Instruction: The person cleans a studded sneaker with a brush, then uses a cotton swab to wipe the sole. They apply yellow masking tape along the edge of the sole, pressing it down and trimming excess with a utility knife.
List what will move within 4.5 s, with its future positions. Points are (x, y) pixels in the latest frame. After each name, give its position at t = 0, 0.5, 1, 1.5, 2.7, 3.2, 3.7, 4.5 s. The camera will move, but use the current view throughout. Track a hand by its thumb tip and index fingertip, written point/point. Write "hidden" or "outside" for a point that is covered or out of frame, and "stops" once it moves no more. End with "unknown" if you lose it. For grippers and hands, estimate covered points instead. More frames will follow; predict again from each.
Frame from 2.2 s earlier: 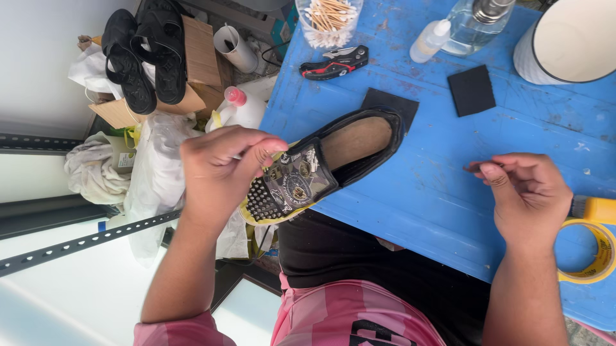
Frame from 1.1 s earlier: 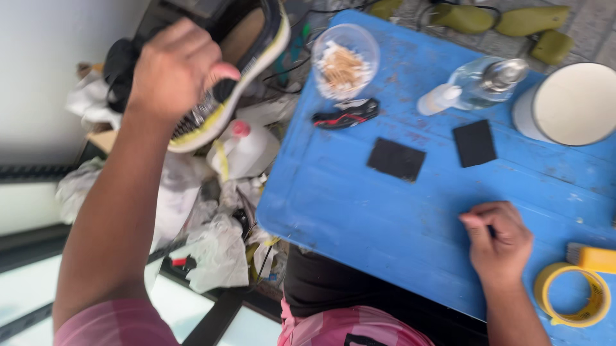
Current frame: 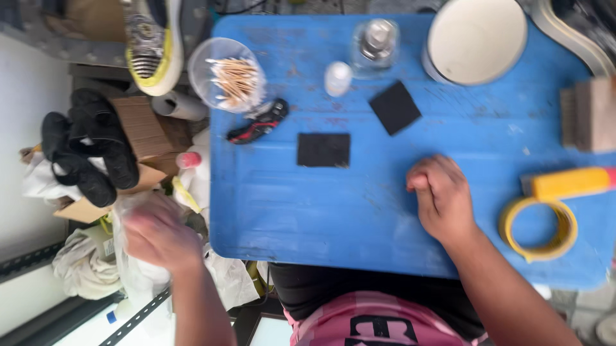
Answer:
studded camouflage sneaker with cream sole: (579, 34) (579, 34) outside (598, 173) (418, 196) (412, 201) (410, 209) (405, 210)
wooden scrub brush: (589, 115) (589, 115) (589, 115) (589, 115) (439, 249) (484, 242) (551, 216) (610, 216)
left hand: (133, 209)/(167, 217) (375, 254)/(378, 260) (382, 271)/(366, 282) (420, 327)/(419, 328) (359, 222)/(351, 229) (339, 224)/(342, 203) (343, 220)/(346, 212) (338, 217)/(337, 210)
right hand: (404, 173)/(412, 184) outside outside outside (428, 285)/(406, 272) (463, 257)/(449, 255) (534, 237)/(519, 226) outside

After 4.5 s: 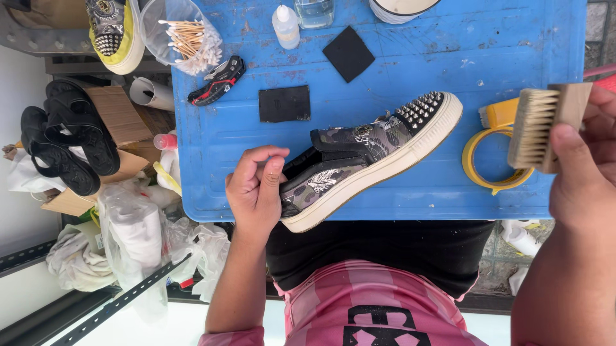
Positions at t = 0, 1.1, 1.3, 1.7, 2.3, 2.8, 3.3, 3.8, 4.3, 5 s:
studded camouflage sneaker with cream sole: (366, 159) (353, 160) (359, 155) (367, 158) (368, 155) (374, 153) (367, 148) (373, 154) (381, 165) (364, 163)
wooden scrub brush: (549, 128) (506, 54) stops
left hand: (280, 156)/(280, 150) (266, 185)/(281, 169) (266, 182)/(278, 165) (274, 177)/(283, 164) (295, 172)/(295, 177) (307, 172)/(303, 179) (310, 202)/(314, 178) (275, 225)/(260, 205) (337, 244)/(288, 210) (282, 215)/(266, 225)
right hand: (561, 128)/(576, 100) (333, 199)/(337, 135) (325, 244)/(317, 187) (327, 257)/(327, 203) (366, 209)/(367, 179) (392, 172)/(414, 131) (386, 168)/(409, 129) (395, 171)/(424, 140) (406, 173)/(485, 108) (497, 167)/(487, 110)

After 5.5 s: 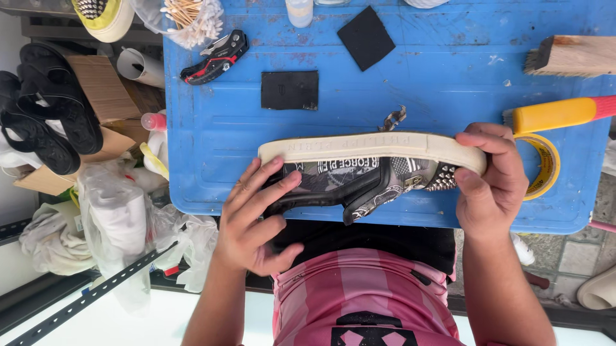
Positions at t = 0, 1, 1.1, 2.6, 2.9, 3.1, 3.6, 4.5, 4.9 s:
studded camouflage sneaker with cream sole: (371, 171) (382, 178) (382, 178) (372, 184) (372, 184) (372, 184) (377, 181) (391, 178) (391, 177)
cotton swab: hidden hidden hidden hidden hidden (366, 117) (485, 140) (465, 188) (442, 184)
left hand: (298, 225)/(271, 227) (329, 175)/(336, 147) (328, 175)/(336, 147) (191, 11)/(176, 0) outside (348, 122)/(355, 102) (377, 194)/(376, 134) (397, 205)/(389, 135) (397, 207)/(388, 135)
right hand: (458, 172)/(464, 144) (419, 168)/(442, 147) (410, 166)/(435, 145) (511, 139)/(525, 131) (479, 139)/(492, 130) (418, 168)/(447, 142) (472, 155)/(474, 145) (448, 179)/(476, 185) (424, 172)/(455, 182)

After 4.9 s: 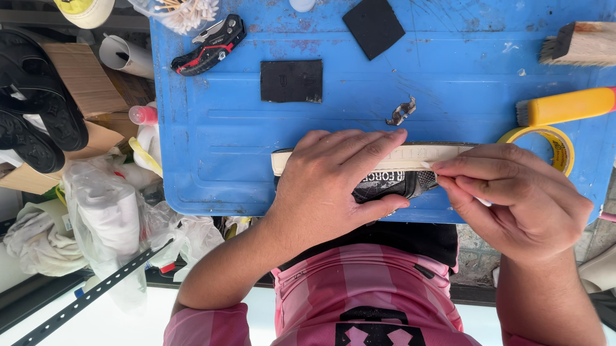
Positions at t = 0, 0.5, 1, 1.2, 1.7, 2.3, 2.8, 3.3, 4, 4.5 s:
studded camouflage sneaker with cream sole: (397, 173) (390, 172) (377, 173) (373, 172) (376, 173) (370, 170) (379, 167) (369, 173) (374, 172) (382, 174)
cotton swab: (456, 184) (413, 179) (393, 181) (388, 180) (375, 177) (334, 177) (301, 179) (322, 155) (408, 182) (397, 181)
left hand: (407, 206)/(399, 131) (403, 208)/(393, 122) (401, 207)/(375, 101) (402, 206)/(374, 99) (307, 229)/(277, 123) (307, 227)/(269, 130) (305, 229)/(266, 130) (287, 217)/(256, 130) (327, 219)/(296, 140) (342, 215)/(316, 141)
right hand: (436, 170)/(471, 182) (395, 175)/(423, 177) (374, 179)/(397, 179) (369, 180)/(392, 180) (363, 174)/(392, 180) (327, 178)/(351, 186) (298, 179)/(300, 175) (319, 159)/(327, 149) (397, 176)/(425, 187) (388, 175)/(417, 190)

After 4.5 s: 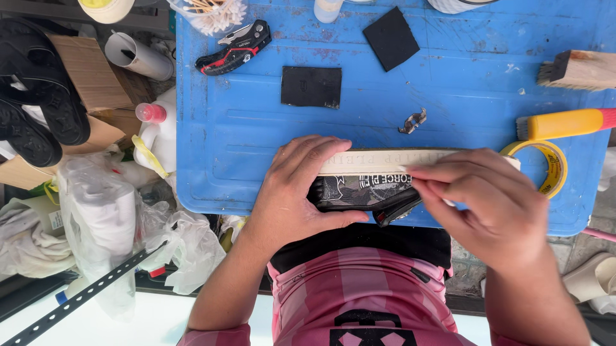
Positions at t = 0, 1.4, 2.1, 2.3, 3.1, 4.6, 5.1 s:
studded camouflage sneaker with cream sole: (399, 180) (382, 178) (392, 179) (379, 181) (441, 148) (445, 132) (443, 133)
cotton swab: (425, 185) (335, 179) (300, 178) (371, 186) (517, 153) (421, 185) (400, 204)
left hand: (364, 217)/(344, 144) (319, 231)/(294, 124) (321, 234)/(296, 124) (321, 235)/(297, 127) (396, 228)/(336, 186) (350, 212)/(363, 166) (352, 214)/(363, 165)
right hand: (415, 179)/(446, 194) (333, 181)/(340, 180) (310, 188)/(323, 191) (363, 182)/(384, 187) (524, 156)/(520, 154) (410, 176)/(437, 197) (386, 194)/(414, 210)

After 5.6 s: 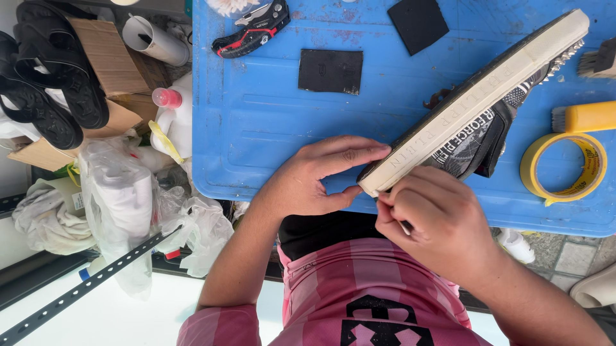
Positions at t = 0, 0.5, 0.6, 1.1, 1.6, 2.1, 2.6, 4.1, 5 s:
studded camouflage sneaker with cream sole: (472, 115) (484, 109) (484, 109) (483, 115) (494, 112) (509, 112) (495, 100) (430, 120) (430, 120)
cotton swab: (393, 211) (460, 172) (464, 165) (487, 149) (539, 154) outside outside (612, 174) (612, 174)
yellow masking tape roll: (563, 166) (563, 166) (563, 166) (563, 166) (563, 166) (563, 166) (563, 166) (569, 181) (515, 166)
left hand: (359, 190)/(386, 148) (357, 186)/(389, 149) (357, 186)/(388, 149) (352, 169)/(367, 138) (419, 172)/(417, 119) (446, 166)/(428, 161) (428, 169)/(489, 63) (535, 223)/(540, 189) (446, 231)/(438, 214)
right hand: (379, 204)/(409, 213) (442, 150)/(470, 173) (445, 149)/(473, 171) (470, 141)/(497, 166) (528, 142)/(552, 165) (607, 152)/outside outside (533, 214)/(565, 203) (478, 204)/(498, 182)

